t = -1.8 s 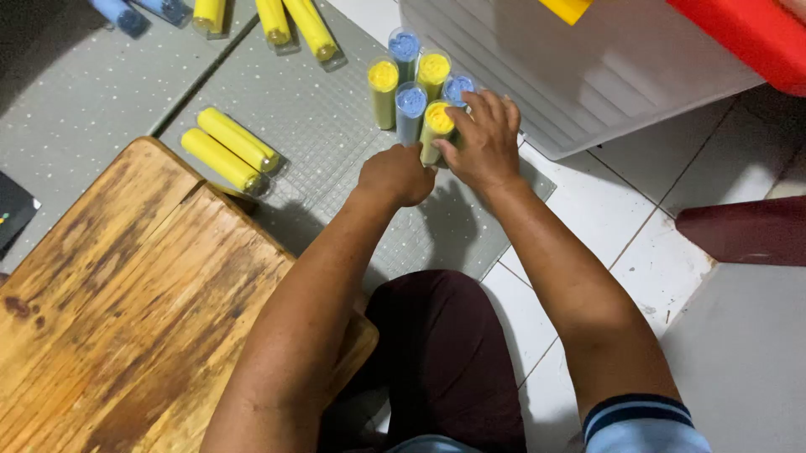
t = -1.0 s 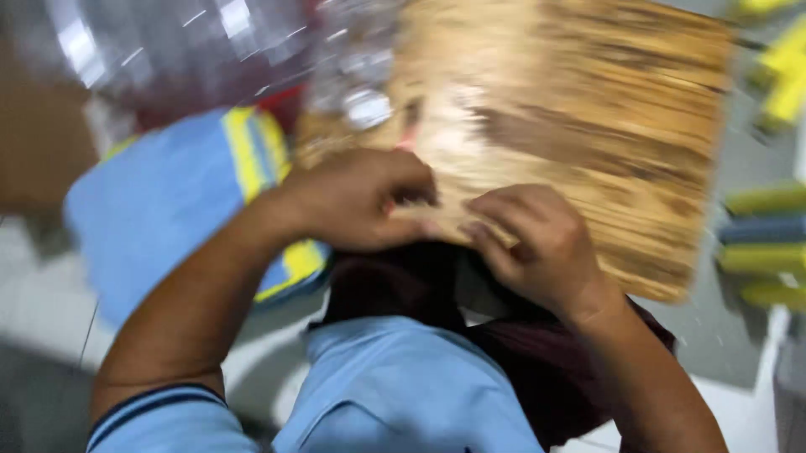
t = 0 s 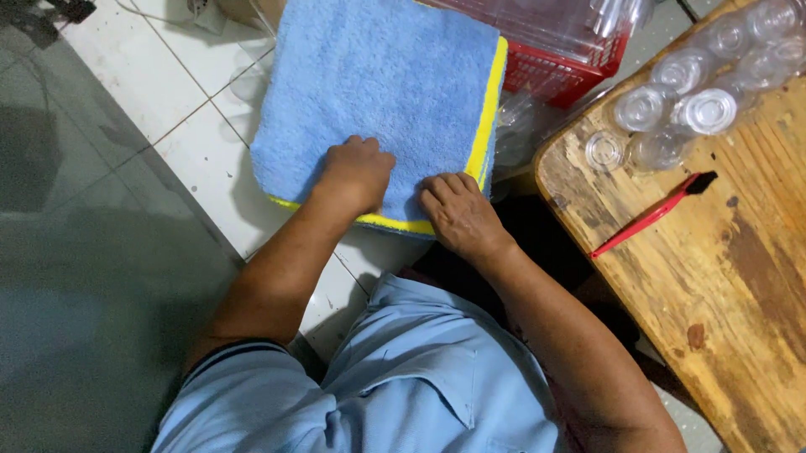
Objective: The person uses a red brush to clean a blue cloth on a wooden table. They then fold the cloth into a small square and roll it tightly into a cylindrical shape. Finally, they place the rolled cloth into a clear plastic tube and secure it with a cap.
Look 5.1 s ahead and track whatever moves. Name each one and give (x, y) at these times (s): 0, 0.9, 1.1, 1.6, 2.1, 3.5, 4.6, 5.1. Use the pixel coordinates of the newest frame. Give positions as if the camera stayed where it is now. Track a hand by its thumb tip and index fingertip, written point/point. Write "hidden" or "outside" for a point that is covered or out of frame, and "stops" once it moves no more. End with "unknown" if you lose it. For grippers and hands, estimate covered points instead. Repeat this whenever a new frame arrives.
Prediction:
blue microfiber cloth: (378, 107) (511, 177) (615, 294) outside outside (786, 291) stops
red brush with black bristles: (656, 214) (656, 214) (656, 214) (656, 214) (656, 214) (655, 199) (657, 304) (650, 315)
left hand: (382, 198)/(382, 170) (494, 174)/(468, 132) (512, 212)/(566, 207) (650, 348)/(691, 363) outside (644, 222)/(626, 193) (627, 284)/(630, 266) (624, 271)/(609, 260)
right hand: (421, 205)/(425, 203) (625, 188)/(624, 167) (703, 404)/(756, 353) outside outside (746, 294)/(764, 293) (640, 347)/(662, 316) (639, 354)/(646, 324)

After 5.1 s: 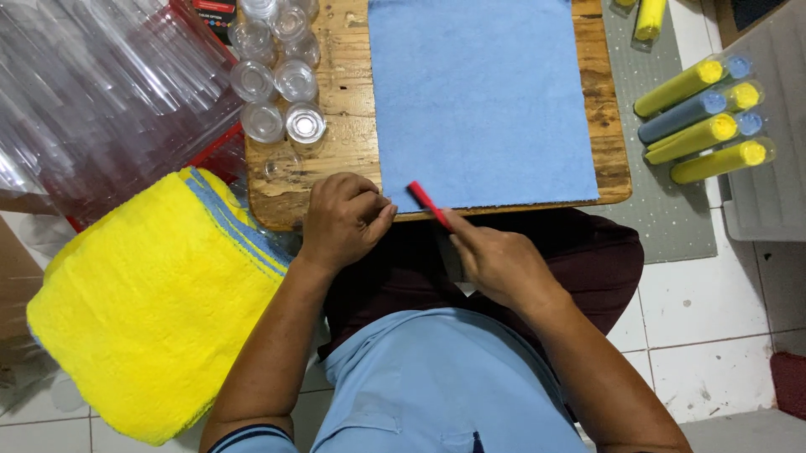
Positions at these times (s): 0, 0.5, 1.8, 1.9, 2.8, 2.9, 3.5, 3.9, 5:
red brush with black bristles: (435, 210) (632, 207) (439, 178) (412, 179) (417, 162) (412, 163) (579, 134) (417, 148) (432, 142)
left hand: (394, 204)/(383, 208) (390, 209)/(387, 197) (391, 201)/(391, 177) (391, 201)/(388, 180) (389, 180)/(387, 166) (388, 180)/(386, 167) (391, 172)/(385, 161) (395, 164)/(386, 153) (394, 167)/(390, 140)
right hand: (454, 241)/(442, 216) (635, 237)/(638, 204) (461, 214)/(438, 180) (439, 213)/(410, 179) (442, 201)/(415, 168) (436, 199)/(408, 168) (583, 178)/(573, 142) (435, 180)/(412, 155) (447, 170)/(428, 146)

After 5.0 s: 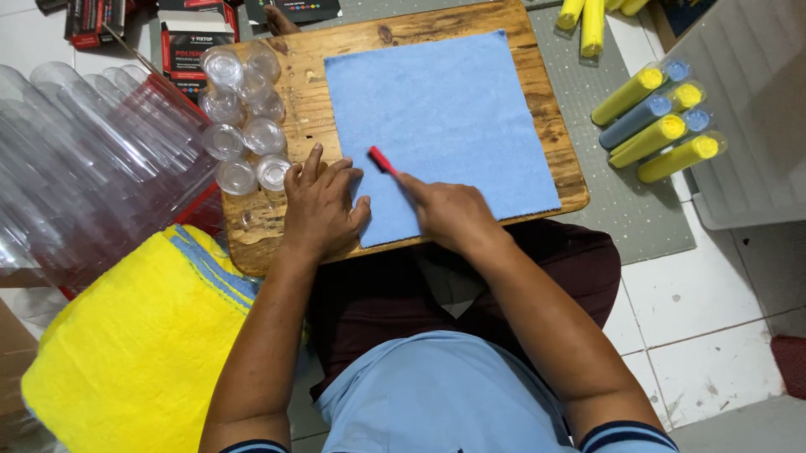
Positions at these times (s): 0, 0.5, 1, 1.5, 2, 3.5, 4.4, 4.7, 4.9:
red brush with black bristles: (394, 174) (554, 139) (380, 163) (553, 139) (369, 154) (530, 121) (491, 119) (519, 93) (392, 117)
left hand: (366, 200)/(360, 175) (365, 199)/(358, 175) (357, 184)/(353, 171) (359, 182)/(354, 169) (359, 183)/(356, 164) (357, 168)/(353, 155) (355, 157)/(352, 146) (355, 155)/(352, 145) (357, 147)/(350, 133)
right hand: (413, 197)/(394, 177) (561, 167)/(559, 142) (400, 189)/(378, 165) (563, 162)/(554, 141) (391, 181)/(366, 158) (543, 146)/(531, 125) (505, 144)/(490, 125) (534, 127)/(522, 98) (411, 149)/(398, 124)

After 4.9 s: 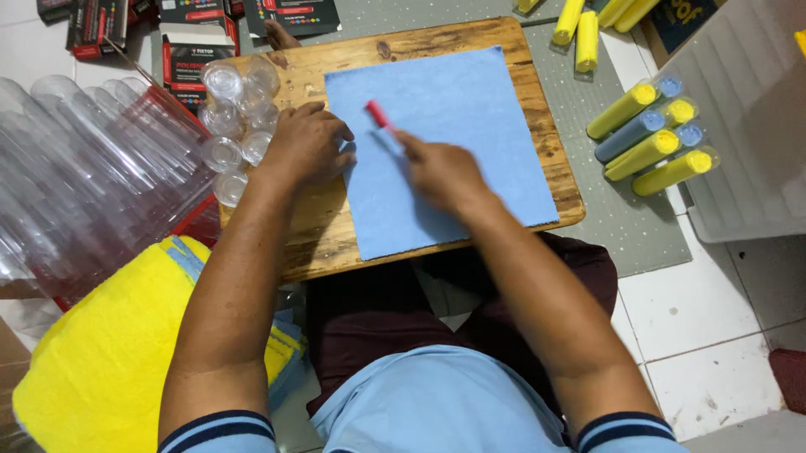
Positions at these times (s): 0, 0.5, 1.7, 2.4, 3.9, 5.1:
red brush with black bristles: (390, 128) (472, 122) (525, 110) (405, 113) (509, 65) (363, 98)
left hand: (355, 157)/(349, 144) (352, 164)/(350, 148) (354, 163)/(349, 136) (351, 145)/(348, 129) (349, 133)/(347, 120) (351, 130)/(344, 107)
right hand: (409, 160)/(396, 135) (486, 147)/(474, 128) (534, 131)/(522, 109) (424, 137)/(409, 120) (516, 99)/(508, 74) (380, 120)/(366, 102)

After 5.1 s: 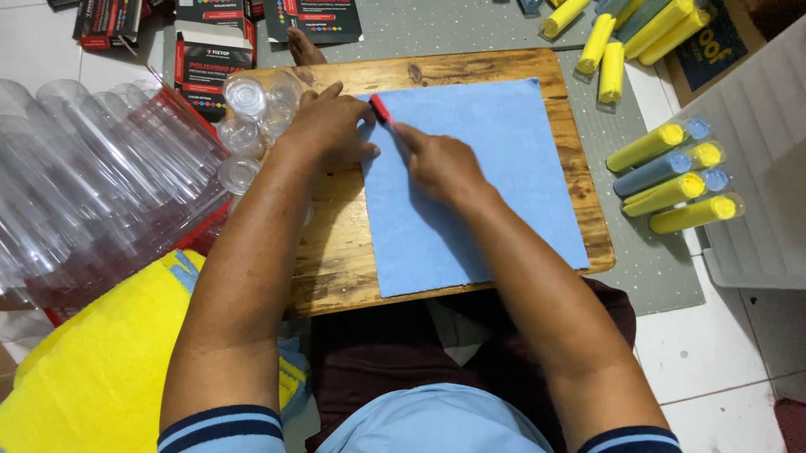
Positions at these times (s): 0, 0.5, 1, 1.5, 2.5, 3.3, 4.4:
blue microfiber cloth: (469, 184) (469, 184) (469, 184) (469, 184) (469, 184) (469, 184) (469, 205)
red brush with black bristles: (390, 122) (548, 111) (383, 112) (538, 98) (330, 204) (332, 240) (332, 240)
left hand: (375, 155)/(369, 130) (377, 156)/(371, 127) (376, 157)/(365, 114) (376, 158)/(361, 124) (332, 235)/(326, 228) (402, 293)/(393, 276) (394, 309)/(387, 304)
right hand: (408, 148)/(393, 127) (557, 133)/(553, 114) (391, 133)/(383, 115) (541, 118)/(535, 100) (338, 259)/(332, 223) (528, 281)/(526, 259) (550, 297)/(550, 280)

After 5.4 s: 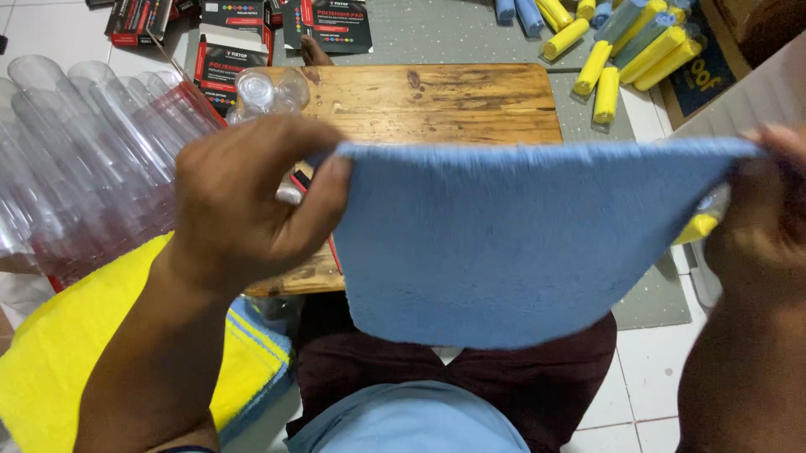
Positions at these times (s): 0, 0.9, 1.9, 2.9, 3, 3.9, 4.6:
blue microfiber cloth: (504, 237) (455, 182) (446, 178) stops
red brush with black bristles: (324, 224) (324, 224) (314, 208) (369, 283) (369, 285) (548, 285) (434, 262)
left hand: (339, 155)/(337, 157) (367, 96)/(358, 91) (311, 217)/(301, 219) (357, 272)/(366, 244) (358, 273)/(366, 245) (363, 276)/(363, 249) (370, 267)/(366, 264)
right hand: (765, 160)/(760, 137) (523, 83)/(516, 74) (323, 218)/(342, 220) (395, 301)/(377, 273) (392, 300)/(374, 272) (561, 313)/(556, 279) (451, 290)/(435, 261)

